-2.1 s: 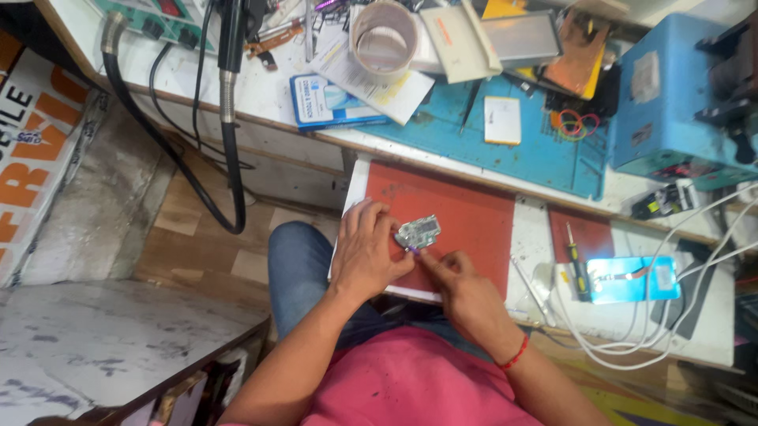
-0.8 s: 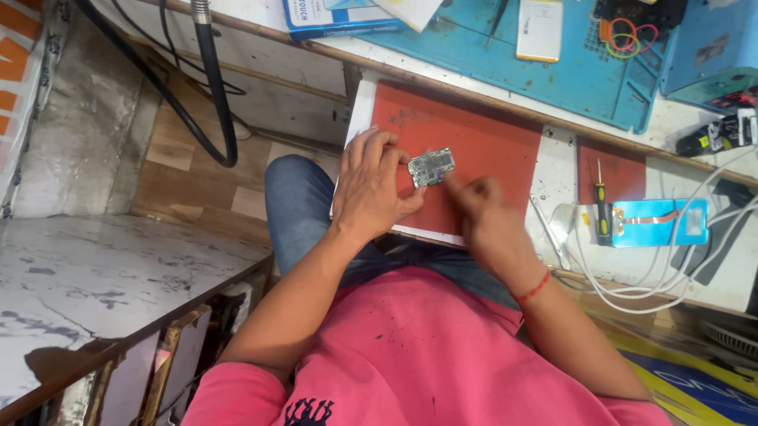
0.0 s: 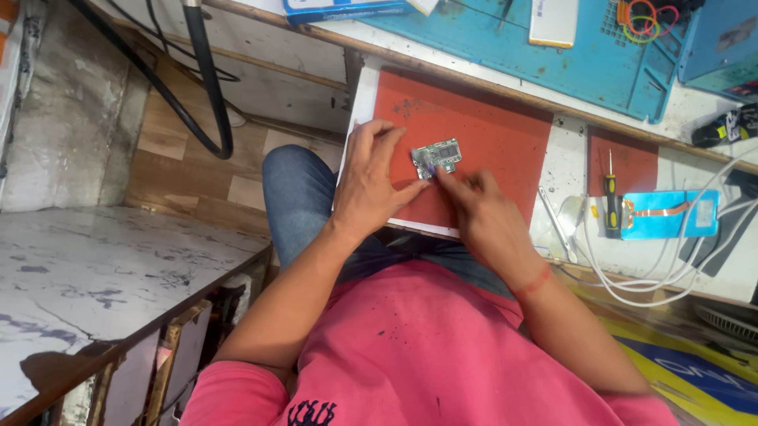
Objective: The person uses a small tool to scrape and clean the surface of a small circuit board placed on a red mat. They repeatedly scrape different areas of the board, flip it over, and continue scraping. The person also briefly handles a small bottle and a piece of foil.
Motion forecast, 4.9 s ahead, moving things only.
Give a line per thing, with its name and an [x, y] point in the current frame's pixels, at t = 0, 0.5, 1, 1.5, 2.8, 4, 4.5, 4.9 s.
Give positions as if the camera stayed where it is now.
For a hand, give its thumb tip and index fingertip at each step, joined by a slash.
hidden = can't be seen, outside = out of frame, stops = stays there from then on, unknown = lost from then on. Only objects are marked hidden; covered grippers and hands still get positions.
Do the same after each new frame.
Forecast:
small purple cleaning brush: [432, 168] [450, 152] [450, 147] [443, 142] [431, 159] [427, 172] [427, 171] [456, 144]
left hand: [423, 183]/[402, 128] [417, 177]/[406, 141] [422, 177]/[405, 145] [423, 175]/[406, 148] [422, 174]/[405, 141] [425, 179]/[410, 145] stops
right hand: [456, 200]/[439, 168] [471, 195]/[457, 156] [472, 194]/[461, 157] [478, 191]/[458, 156] [467, 189]/[443, 155] [463, 202]/[437, 170] [464, 207]/[440, 171] [477, 187]/[465, 154]

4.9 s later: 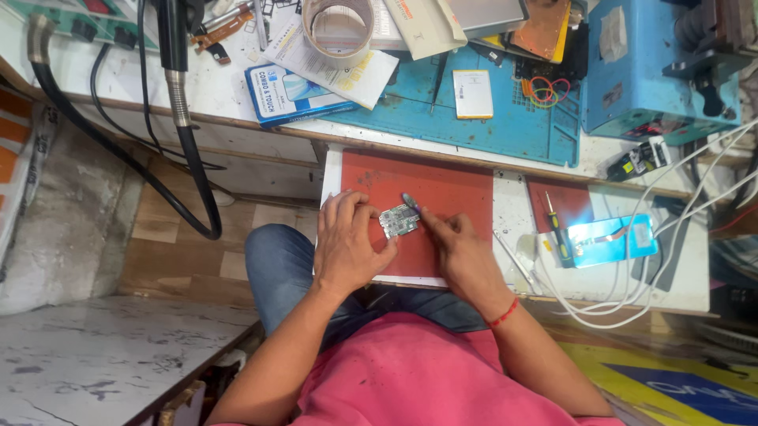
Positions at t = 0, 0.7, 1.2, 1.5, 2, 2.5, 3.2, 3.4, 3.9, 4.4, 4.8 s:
small green circuit board: [399, 220] [396, 220] [393, 214] [396, 212] [399, 210] [404, 207] [400, 205] [398, 206] [397, 204] [396, 208] [394, 212]
small purple cleaning brush: [415, 207] [408, 207] [407, 197] [394, 226] [392, 227] [401, 227] [404, 197] [416, 194] [400, 210] [387, 223] [411, 194]
left hand: [393, 240]/[375, 216] [391, 240]/[372, 211] [389, 232]/[371, 206] [389, 233]/[370, 200] [391, 236]/[372, 210] [395, 235]/[376, 208] [394, 234]/[379, 207] [393, 234]/[377, 207] stops
right hand: [438, 243]/[424, 215] [439, 244]/[419, 213] [437, 232]/[415, 203] [427, 254]/[403, 227] [431, 254]/[404, 225] [442, 255]/[413, 226] [442, 240]/[417, 209] [443, 236]/[426, 203] [435, 240]/[408, 211] [424, 247]/[396, 220] [433, 229]/[416, 200]

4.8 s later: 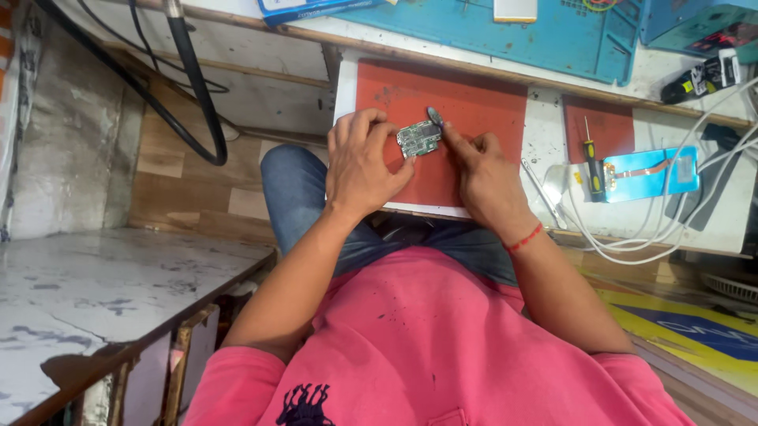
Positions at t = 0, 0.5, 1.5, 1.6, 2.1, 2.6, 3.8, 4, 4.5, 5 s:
small purple cleaning brush: [438, 121] [434, 119] [434, 153] [450, 129] [437, 129] [429, 146] [420, 147] [421, 137] [421, 144] [436, 129]
right hand: [459, 161]/[443, 128] [460, 152]/[442, 118] [470, 184]/[445, 150] [475, 172]/[461, 135] [467, 171]/[448, 137] [469, 182]/[442, 147] [453, 174]/[426, 146] [460, 170]/[434, 139] [455, 173]/[429, 144] [467, 165]/[446, 131]

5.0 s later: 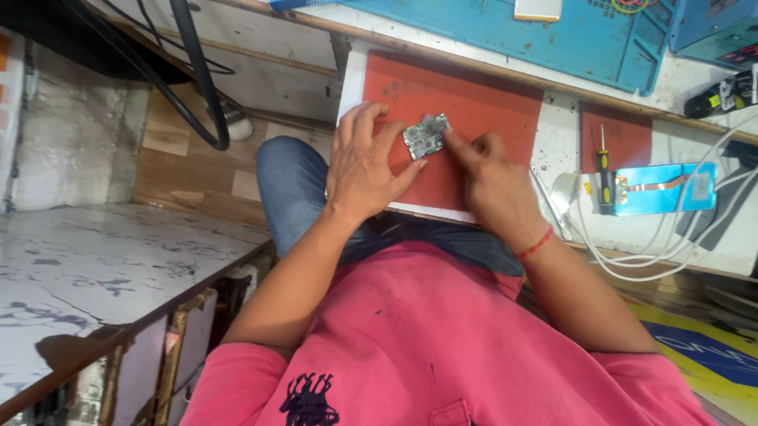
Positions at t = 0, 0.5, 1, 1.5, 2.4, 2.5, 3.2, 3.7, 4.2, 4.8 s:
small purple cleaning brush: [437, 129] [437, 114] [446, 144] [448, 123] [439, 136] [429, 148] [430, 150] [436, 141] [440, 136] [425, 141]
right hand: [467, 166]/[448, 132] [467, 155]/[453, 123] [469, 173]/[452, 142] [473, 163]/[456, 128] [463, 173]/[443, 139] [458, 176]/[439, 142] [461, 180]/[440, 145] [462, 178]/[441, 143] [465, 180]/[442, 144] [469, 168]/[445, 133]

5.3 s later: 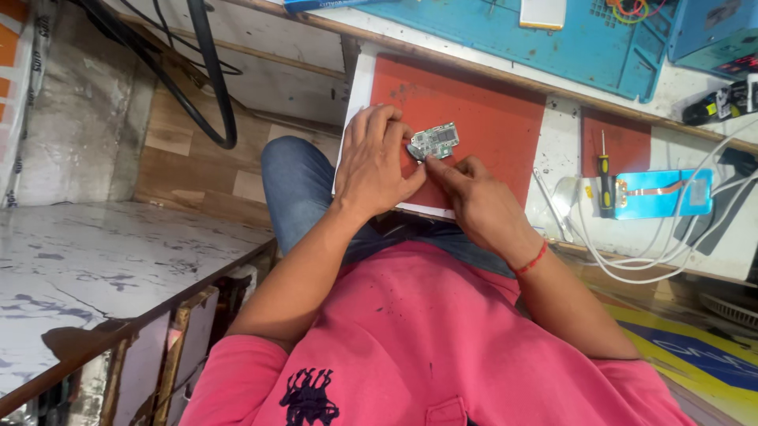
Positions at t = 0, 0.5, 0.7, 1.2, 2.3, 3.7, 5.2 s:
small purple cleaning brush: [420, 157] [419, 159] [426, 155] [422, 153] [437, 131] [423, 152] [419, 154]
right hand: [463, 180]/[439, 150] [455, 182]/[435, 153] [464, 178]/[444, 147] [460, 179]/[438, 147] [459, 164]/[445, 138] [452, 175]/[432, 149] [454, 174]/[435, 145]

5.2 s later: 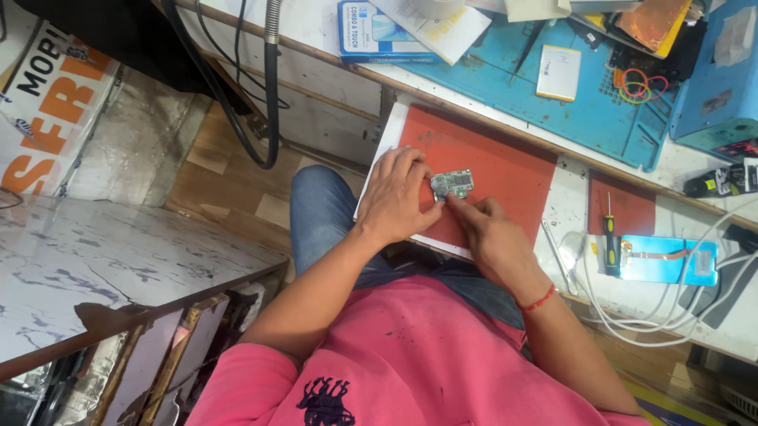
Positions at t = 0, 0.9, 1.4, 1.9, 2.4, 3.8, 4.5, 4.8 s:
small purple cleaning brush: [444, 194] [463, 172] [463, 170] [450, 178] [448, 192] [469, 171] [455, 181] [449, 173]

